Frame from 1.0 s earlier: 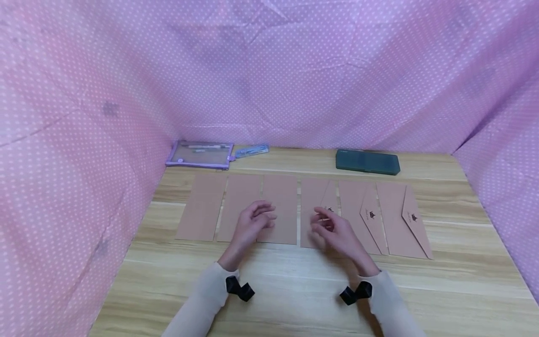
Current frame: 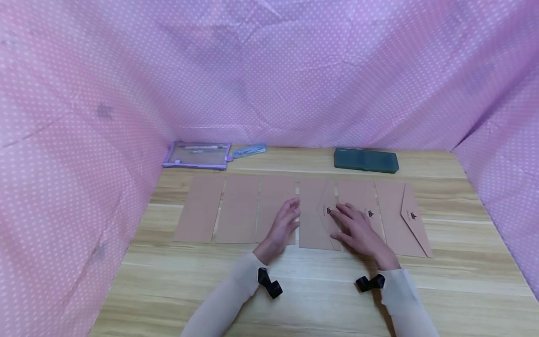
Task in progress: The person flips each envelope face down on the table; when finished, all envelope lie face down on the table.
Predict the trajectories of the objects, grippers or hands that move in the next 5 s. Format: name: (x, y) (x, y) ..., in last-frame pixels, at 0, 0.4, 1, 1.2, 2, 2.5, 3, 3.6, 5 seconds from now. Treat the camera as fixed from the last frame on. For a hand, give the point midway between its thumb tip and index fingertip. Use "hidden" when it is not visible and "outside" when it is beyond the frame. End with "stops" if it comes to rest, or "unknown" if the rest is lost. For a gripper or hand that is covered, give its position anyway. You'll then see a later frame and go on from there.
brown paper envelope: (319, 213) (320, 213) (321, 213) (321, 212) (321, 211) (321, 210) (323, 210) (331, 211) (341, 206)
left hand: (298, 207) (299, 207) (289, 202) (293, 204) (295, 203) (299, 203) (307, 205) (313, 213) (319, 225)
right hand: (331, 225) (331, 227) (332, 227) (332, 227) (323, 220) (326, 213) (327, 212) (335, 209) (351, 210)

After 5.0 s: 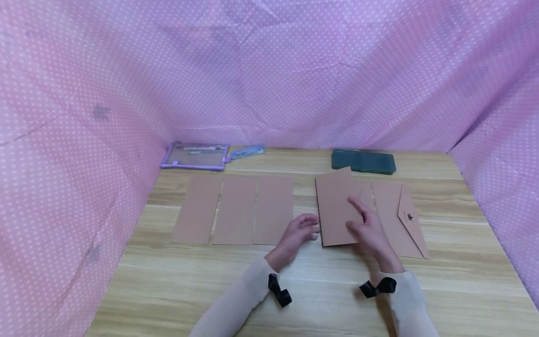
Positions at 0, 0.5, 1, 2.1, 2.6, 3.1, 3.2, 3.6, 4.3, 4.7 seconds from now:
brown paper envelope: (339, 207) (334, 204) (329, 202) (321, 207) (318, 208) stops
left hand: (317, 226) (321, 232) (315, 230) (304, 230) (299, 228) (296, 227) (297, 227) (300, 227) (299, 222) (305, 216)
right hand: (348, 211) (345, 209) (342, 216) (336, 226) (333, 226) (333, 227) (333, 228) (335, 230) (335, 232) (358, 220)

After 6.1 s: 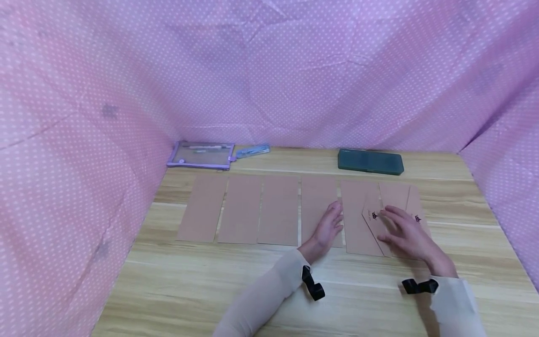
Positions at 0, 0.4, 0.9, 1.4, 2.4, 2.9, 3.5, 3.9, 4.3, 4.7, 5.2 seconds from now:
brown paper envelope: (365, 216) (365, 216) (366, 215) (368, 215) (363, 212) (370, 214) (379, 215) stops
left hand: (339, 205) (341, 203) (339, 202) (343, 202) (350, 200) (358, 208) (361, 214) (362, 220) (364, 223) (366, 231) (367, 238)
right hand: (380, 226) (379, 230) (380, 230) (377, 222) (370, 213) (387, 207) (397, 207) (403, 205) (395, 214) stops

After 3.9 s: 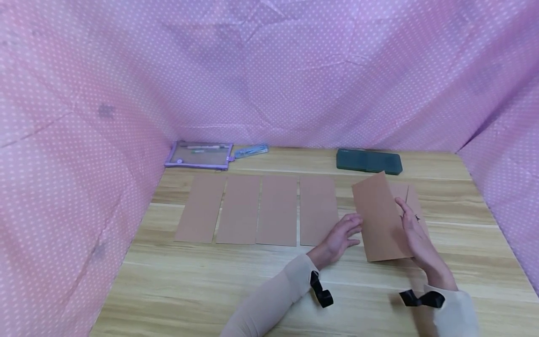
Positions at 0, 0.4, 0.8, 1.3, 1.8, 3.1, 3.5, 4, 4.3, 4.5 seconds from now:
brown paper envelope: (382, 217) (382, 219) (384, 220) (381, 219) (377, 211) (372, 206) (366, 208) (364, 211) stops
left hand: (361, 221) (363, 224) (365, 232) (366, 238) (362, 231) (357, 233) (354, 235) (352, 232) (349, 228) (347, 226)
right hand: (402, 206) (395, 214) (397, 215) (394, 215) (391, 218) (390, 229) (386, 231) (384, 233) stops

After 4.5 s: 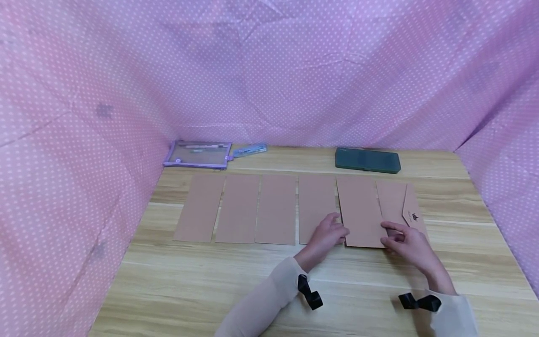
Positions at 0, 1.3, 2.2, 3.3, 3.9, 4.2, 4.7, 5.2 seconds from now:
left hand: (345, 225) (364, 223) (390, 217) (396, 218) (400, 218) (389, 212) (385, 207) (395, 208)
right hand: (382, 234) (418, 230) (422, 231) stops

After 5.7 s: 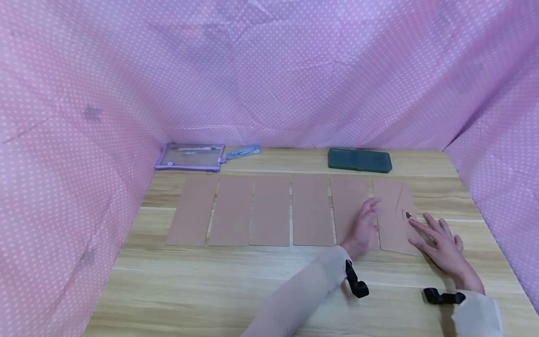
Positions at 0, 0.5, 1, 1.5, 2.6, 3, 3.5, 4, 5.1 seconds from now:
brown paper envelope: (398, 216) (399, 216) (405, 215) (406, 215) (416, 217) (421, 220) (422, 221) (423, 223) (417, 220)
left hand: (382, 206) (376, 204) (383, 201) (395, 203) (423, 236) (425, 240) (419, 242) (413, 244) (401, 239)

